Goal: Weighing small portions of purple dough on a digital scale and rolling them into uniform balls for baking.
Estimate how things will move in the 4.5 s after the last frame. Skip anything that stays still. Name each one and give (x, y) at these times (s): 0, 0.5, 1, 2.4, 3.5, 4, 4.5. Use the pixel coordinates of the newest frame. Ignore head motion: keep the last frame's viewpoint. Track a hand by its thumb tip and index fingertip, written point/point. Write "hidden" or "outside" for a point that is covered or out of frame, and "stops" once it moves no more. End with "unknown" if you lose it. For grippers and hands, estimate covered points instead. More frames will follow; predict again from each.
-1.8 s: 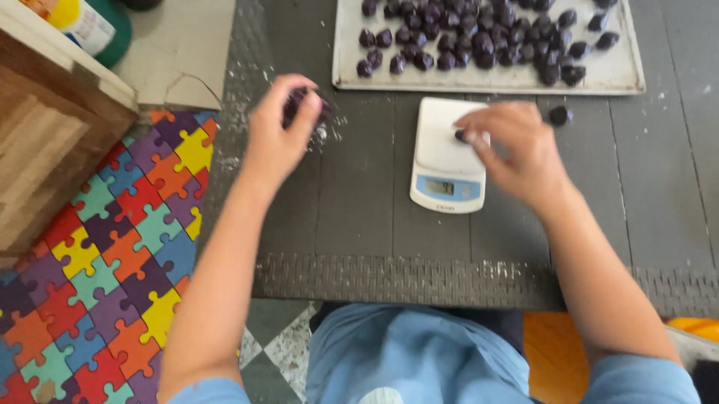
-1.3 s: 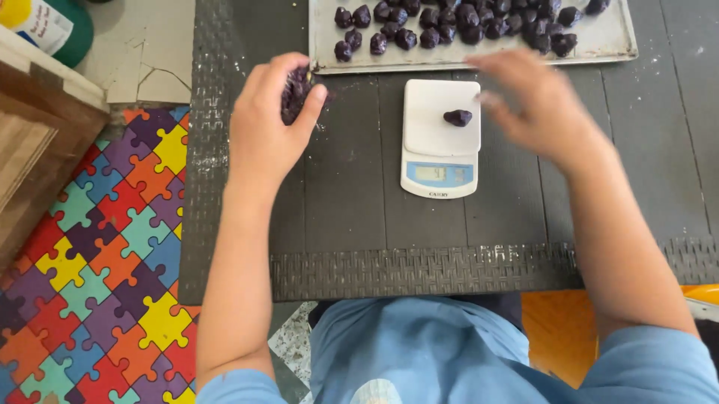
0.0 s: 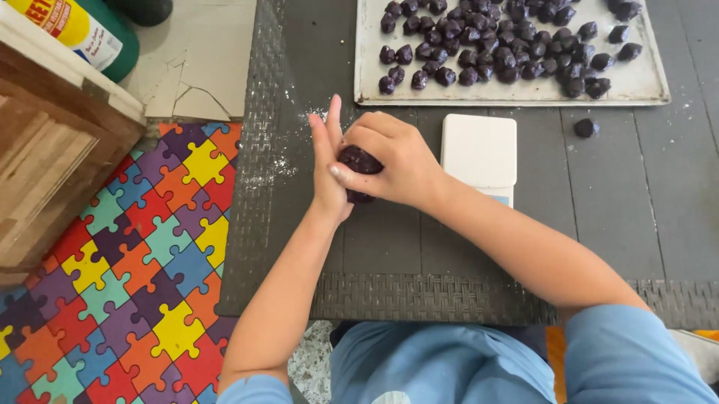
large lump of purple dough: (358, 171) (435, 90) (314, 139) stops
thick log of purple dough: hidden hidden (384, 174) (392, 201) (323, 184) (323, 190) (323, 190)
left hand: (315, 119)/(340, 93) (337, 125)/(341, 101) (390, 103)/(386, 75) (399, 216)/(390, 191) (340, 184)/(318, 160) (447, 240)/(434, 202) (447, 110)/(411, 77)
right hand: (333, 168)/(347, 150) (401, 91)/(413, 99) (454, 178)/(425, 154) (442, 223)/(435, 176) (443, 207)/(432, 172) (558, 134)/(543, 121) (580, 130)/(557, 120)

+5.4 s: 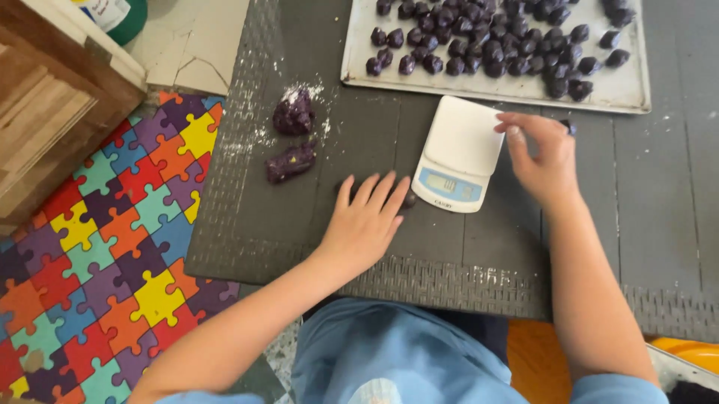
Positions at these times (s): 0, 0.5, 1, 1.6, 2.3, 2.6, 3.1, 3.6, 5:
thin roll of purple dough: (376, 193) (425, 172) (422, 148) (398, 143) (420, 142) (429, 142) (381, 124) (365, 116) (430, 167)
small purple dough piece: hidden hidden (570, 101) (461, 117) (464, 129) (461, 140) (474, 100) (474, 100) hidden
left hand: (404, 210)/(406, 174) (454, 153)/(449, 176) (437, 114)/(452, 147) (414, 89)/(426, 114) (441, 125)/(440, 137) (453, 137)/(440, 150) (373, 73)/(383, 103) (369, 78)/(373, 70) (448, 158)/(435, 184)
right hand: (513, 128)/(500, 123) (452, 174)/(455, 140) (543, 116)/(542, 101) (533, 100)/(525, 98) (455, 138)/(461, 122) (450, 148)/(454, 134) (513, 116)/(513, 82) (512, 106)/(506, 91) (443, 177)/(433, 147)

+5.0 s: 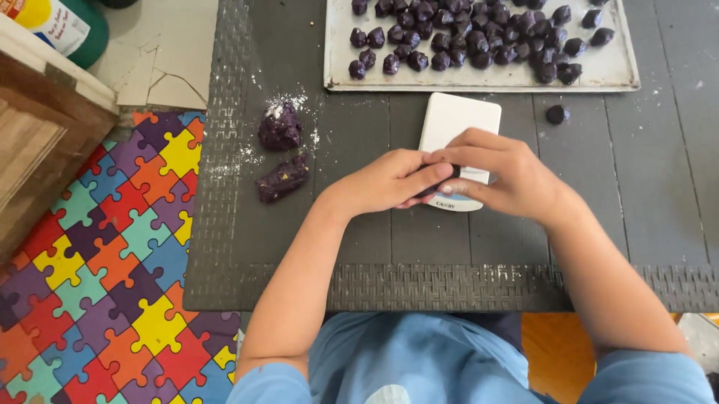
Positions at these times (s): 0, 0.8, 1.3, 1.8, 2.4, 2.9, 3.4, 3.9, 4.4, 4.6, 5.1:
thin roll of purple dough: (434, 180) (340, 115) (404, 141) (431, 159) (361, 115) (353, 132) (364, 108) (424, 142) (434, 156) (409, 124) (361, 113)
small purple dough piece: hidden (468, 137) (483, 125) (471, 159) (469, 147) (467, 139) (484, 127) (470, 134) (452, 142) stops
left hand: (449, 167)/(437, 194) (303, 76)/(341, 89) (394, 102)/(428, 119) (445, 154)/(448, 93) (347, 85)/(367, 72) (339, 79)/(345, 125) (351, 82)/(387, 87) (424, 122)/(449, 130) (456, 151)/(458, 160) (403, 110)/(427, 120) (345, 86)/(366, 87)
right hand: (447, 187)/(432, 157) (531, 102)/(519, 95) (471, 136)/(469, 120) (450, 166)/(453, 155) (476, 147)/(460, 88) (490, 122)/(486, 124) (476, 130)/(480, 117) (453, 147)/(460, 142) (458, 158)/(465, 154) (515, 117)/(521, 117) (498, 116)/(479, 126)

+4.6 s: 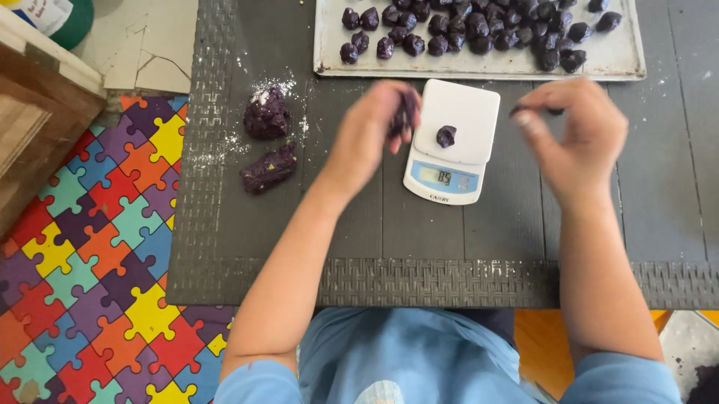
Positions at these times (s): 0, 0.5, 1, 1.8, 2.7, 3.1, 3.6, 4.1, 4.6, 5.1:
thin roll of purple dough: (401, 114) (350, 102) (350, 125) (409, 108) (371, 74) (347, 112) (421, 146) (393, 128) (364, 110) hidden
small purple dough piece: hidden hidden hidden hidden (464, 122) (464, 122) (456, 139) (496, 116) (453, 131) hidden
left hand: (393, 100)/(421, 110) (332, 72)/(355, 74) (348, 69)/(351, 119) (400, 99)/(422, 86) (355, 70)/(377, 48) (339, 59)/(349, 119) (445, 137)/(435, 146) (405, 108)/(414, 131) (362, 82)/(373, 60) (343, 66)/(344, 127)
right hand: (514, 109)/(521, 108) (496, 107)/(476, 118) (444, 144)/(455, 121) outside (512, 103)/(506, 86) (510, 101)/(496, 95) (449, 149)/(449, 132) (481, 133)/(482, 105) (496, 113)/(488, 97) (494, 116)/(491, 114)

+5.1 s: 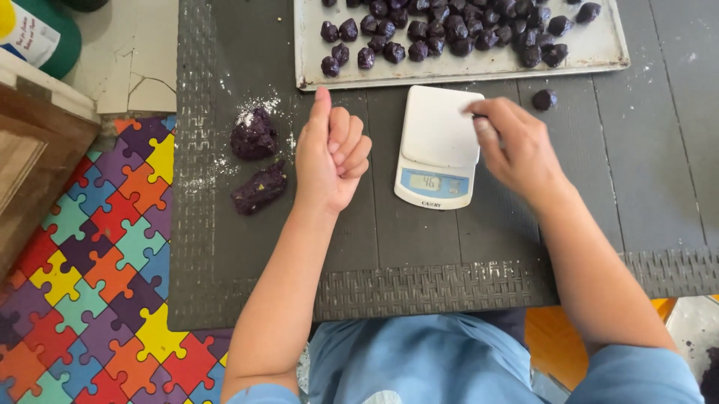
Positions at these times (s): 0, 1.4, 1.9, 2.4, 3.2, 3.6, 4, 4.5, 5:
large lump of purple dough: (254, 135) (254, 135) (254, 135) (254, 135) (254, 135) (254, 135) (254, 128) (254, 119) (260, 116)
thin roll of purple dough: hidden (334, 143) (341, 146) (361, 133) (316, 143) (291, 148) hidden hidden hidden
left hand: (323, 90)/(328, 150) (319, 92)/(329, 129) (330, 95)/(338, 131) (353, 111)/(364, 87) (305, 114)/(298, 74) (256, 100)/(284, 74) (88, 119)/(151, 150) (134, 109)/(166, 136) (284, 110)/(281, 57)

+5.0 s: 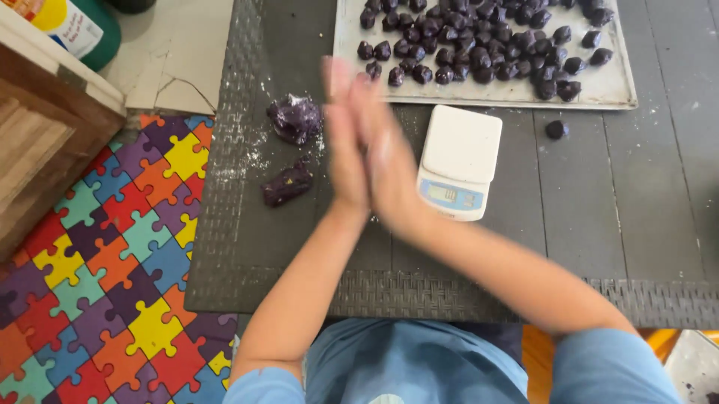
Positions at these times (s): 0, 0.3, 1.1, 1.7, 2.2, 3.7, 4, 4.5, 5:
thin roll of purple dough: hidden (431, 135) (422, 170) (427, 130) (437, 174) (434, 161) (437, 167) (410, 140) (391, 139)
small purple dough ball: (556, 129) (556, 129) (556, 129) (643, 99) hidden hidden hidden hidden hidden
small purple dough piece: hidden hidden hidden hidden hidden (456, 156) (469, 164) (490, 142) (495, 141)
left hand: (331, 107)/(331, 63) (423, 162)/(407, 107) (410, 119)/(448, 140) (421, 134)/(434, 119) (463, 169)/(465, 108) (454, 158)/(445, 161) (462, 157)/(452, 172) (413, 122)/(416, 134) (393, 129)/(397, 117)
right hand: (383, 145)/(356, 88) (486, 41)/(461, 11) (431, 168)/(423, 140) (633, 69)/(635, 111) (460, 178)/(459, 166) (456, 167)/(454, 143) (456, 168)/(460, 156) (510, 121)/(504, 97) (491, 152)/(481, 136)

